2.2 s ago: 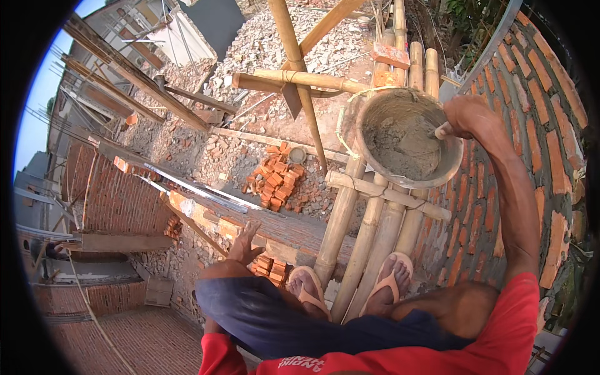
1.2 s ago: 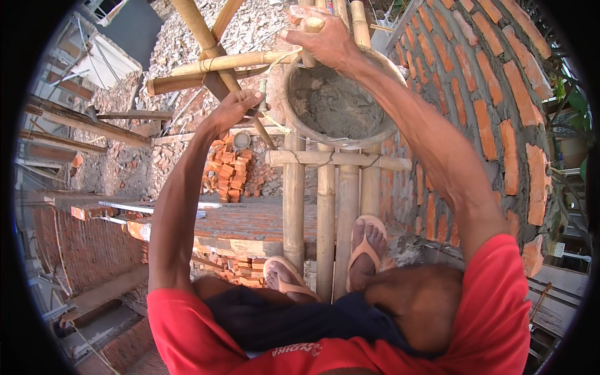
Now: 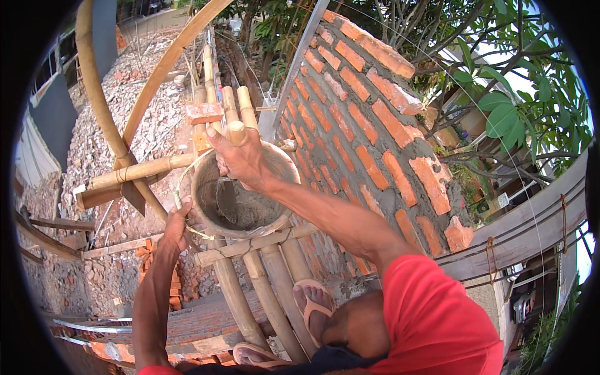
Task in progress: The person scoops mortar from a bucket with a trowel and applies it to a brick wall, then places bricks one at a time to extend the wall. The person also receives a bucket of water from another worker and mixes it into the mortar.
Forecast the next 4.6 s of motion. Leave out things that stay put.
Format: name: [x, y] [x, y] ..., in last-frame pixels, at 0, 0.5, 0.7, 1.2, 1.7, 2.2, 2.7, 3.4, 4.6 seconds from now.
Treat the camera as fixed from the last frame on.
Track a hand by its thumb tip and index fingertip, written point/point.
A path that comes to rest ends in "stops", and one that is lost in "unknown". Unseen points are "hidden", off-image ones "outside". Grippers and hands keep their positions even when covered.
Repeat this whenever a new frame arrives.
mortar bucket: [244, 189] [245, 189] [248, 189] [275, 193] [293, 221] [290, 218] [285, 214] [271, 198] [267, 203]
wooden-handled trowel: [228, 178] [240, 183] [253, 184] [287, 206] [298, 207] [292, 231] [281, 237] [309, 209] [465, 163]
left hand: [188, 199]/[190, 204] [189, 194]/[195, 193] [194, 185]/[200, 183] [234, 181]/[231, 175] [261, 199]/[263, 185] [262, 195]/[261, 191] [257, 194]/[256, 185] [222, 185]/[220, 177] [235, 203]/[233, 194]
right hand: [213, 137]/[219, 151] [223, 146]/[233, 151] [249, 173]/[266, 159] [311, 209]/[311, 204] [316, 236]/[319, 223] [305, 249]/[307, 238] [298, 249]/[296, 254] [341, 224]/[331, 233] [472, 201]/[479, 187]

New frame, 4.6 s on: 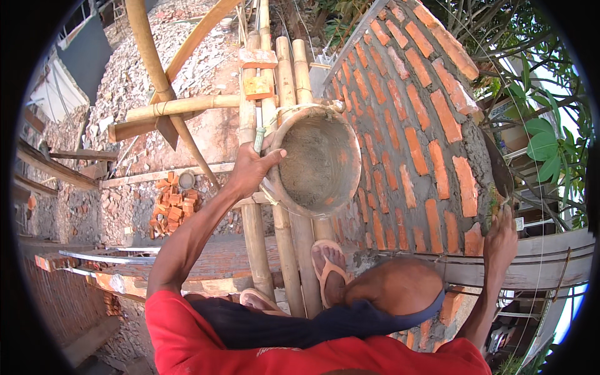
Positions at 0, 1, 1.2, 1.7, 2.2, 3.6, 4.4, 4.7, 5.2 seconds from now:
mortar bucket: [314, 160] [320, 172] [322, 169] [328, 196] [331, 177] [290, 150] [284, 150] [285, 151] [276, 162]
wooden-handled trowel: [501, 178] [417, 159] [387, 182] [337, 194] [322, 202] [487, 235] [388, 177] [327, 150] [320, 49]
left hand: [281, 154]/[280, 144] [285, 162]/[286, 146] [291, 157]/[291, 139] [320, 193]/[315, 177] [310, 155]/[308, 139] [245, 135]/[247, 128] [236, 139]/[235, 134] [238, 142]/[237, 137] [228, 150]/[224, 148]
right hand: [497, 215]/[506, 205] [393, 174]/[385, 181] [378, 210]/[382, 212] [354, 222]/[354, 211] [334, 226]/[342, 225] [473, 262]/[478, 261] [373, 214]/[375, 219] [350, 194]/[354, 190] [336, 85]/[336, 78]

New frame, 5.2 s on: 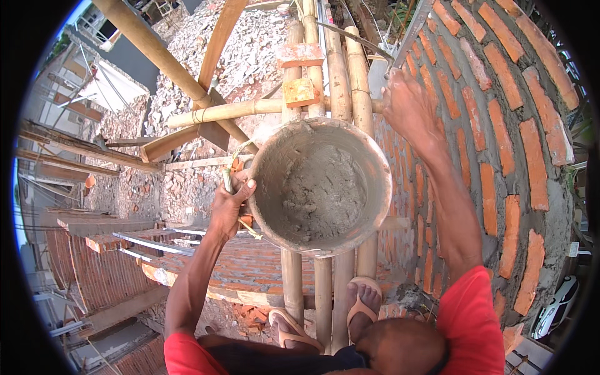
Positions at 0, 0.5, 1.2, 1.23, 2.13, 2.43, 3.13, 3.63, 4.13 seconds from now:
wooden-handled trowel: [366, 43] [327, 38] [301, 48] [302, 46] [498, 112] [517, 265] [494, 248] [499, 242] [446, 242]
red brick with white stains: [300, 55] [300, 55] [303, 66] [304, 66] [501, 136] hidden hidden [578, 255] hidden
left hand: [254, 182]/[254, 174] [254, 187]/[253, 183] [255, 191]/[255, 193] [255, 190]/[256, 194] [491, 152]/[433, 82] unknown
right hand: [393, 94]/[393, 83] [362, 44]/[360, 41] [316, 81]/[324, 71] [317, 83]/[326, 75] [497, 149]/[436, 133] [516, 271]/[484, 284] [484, 277]/[449, 282] [491, 272]/[453, 284] [426, 271]/[410, 289]

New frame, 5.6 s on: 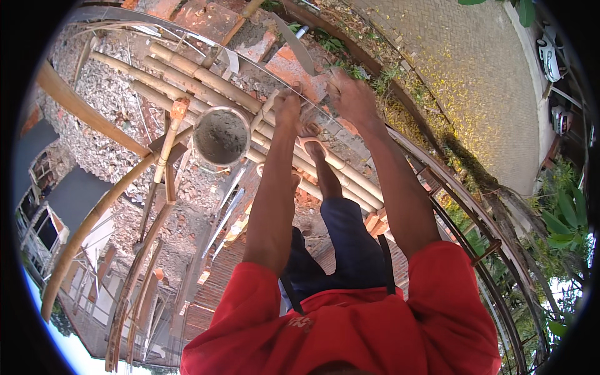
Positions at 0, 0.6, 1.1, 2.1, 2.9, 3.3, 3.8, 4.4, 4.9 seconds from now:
wooden-handled trowel: [302, 54] [310, 73] [319, 82] [357, 54] [304, 36] [309, 29] [315, 154] [342, 113] [335, 110]
left hand: [297, 84]/[300, 86] [287, 82]/[285, 78] [287, 84]/[284, 79] [306, 86]/[277, 65] [320, 97]/[293, 63] [290, 79]/[263, 65] [242, 69]/[253, 66] [269, 69]/[258, 68] [252, 63]/[259, 60]
right hand: [328, 89]/[334, 76] [333, 102]/[339, 87] [342, 105]/[348, 90] [367, 90]/[379, 88] [336, 49]/[340, 42] [335, 75]/[343, 62] [325, 198]/[335, 197] [324, 140]/[327, 144] [305, 140]/[306, 144]

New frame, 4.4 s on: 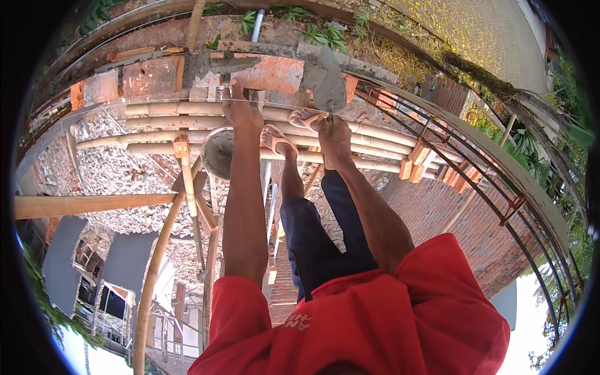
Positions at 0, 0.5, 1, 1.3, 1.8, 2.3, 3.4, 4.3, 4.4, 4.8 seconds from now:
wooden-handled trowel: [328, 86] [317, 88] [276, 83] [239, 93] [235, 86] [230, 87] [240, 98] [288, 92] [293, 101] [286, 114]
left hand: [236, 81]/[228, 83] [218, 83]/[223, 76] [206, 80]/[219, 72] [211, 83]/[221, 74] [199, 86]/[207, 73] [189, 90]/[208, 78] [194, 92]/[213, 75] [222, 155]/[227, 143] [228, 156]/[237, 143] [217, 124]/[222, 112]
right hand: [322, 120]/[327, 121] [303, 131]/[306, 133] [266, 129]/[265, 136] [258, 111]/[248, 130] [251, 109]/[242, 128] [246, 109]/[238, 127] [261, 113]/[253, 135] [303, 134]/[312, 125] [304, 134]/[312, 125] [311, 135]/[322, 134]

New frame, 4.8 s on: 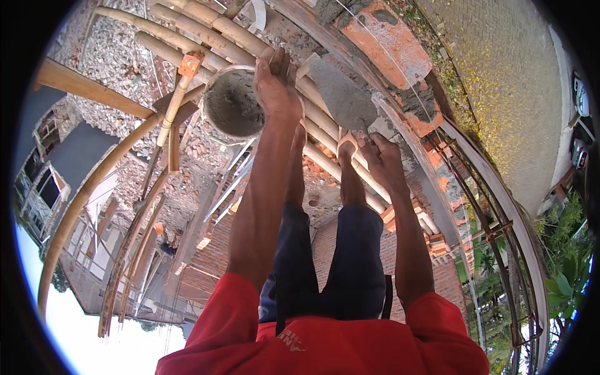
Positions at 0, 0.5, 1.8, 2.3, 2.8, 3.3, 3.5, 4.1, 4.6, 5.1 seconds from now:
wooden-handled trowel: [344, 99] [316, 44] [376, 94] [374, 120] [337, 133] [400, 114] [396, 113] [421, 137] [395, 120] [391, 167]
red brick with white stains: [387, 45] [387, 45] [387, 45] [387, 45] [399, 61] [390, 59] [388, 58] [384, 49] [370, 48] [371, 35]
left hand: [261, 56]/[272, 48] [265, 81]/[267, 71] [282, 68]/[292, 51] [304, 48]/[289, 22] [395, 41]/[418, 20] [378, 45]/[402, 27] [378, 44]/[401, 24] [382, 83]/[383, 37] [370, 70]/[376, 24] [424, 88]/[429, 47]
right hand: [358, 141]/[366, 147] [335, 86]/[340, 80] [382, 138]/[389, 141] [366, 133]/[377, 125] [323, 176]/[337, 169] [370, 146]/[355, 147] [367, 147]/[354, 152] [386, 181]/[390, 181] [366, 164]/[368, 167] [372, 195]/[380, 189]

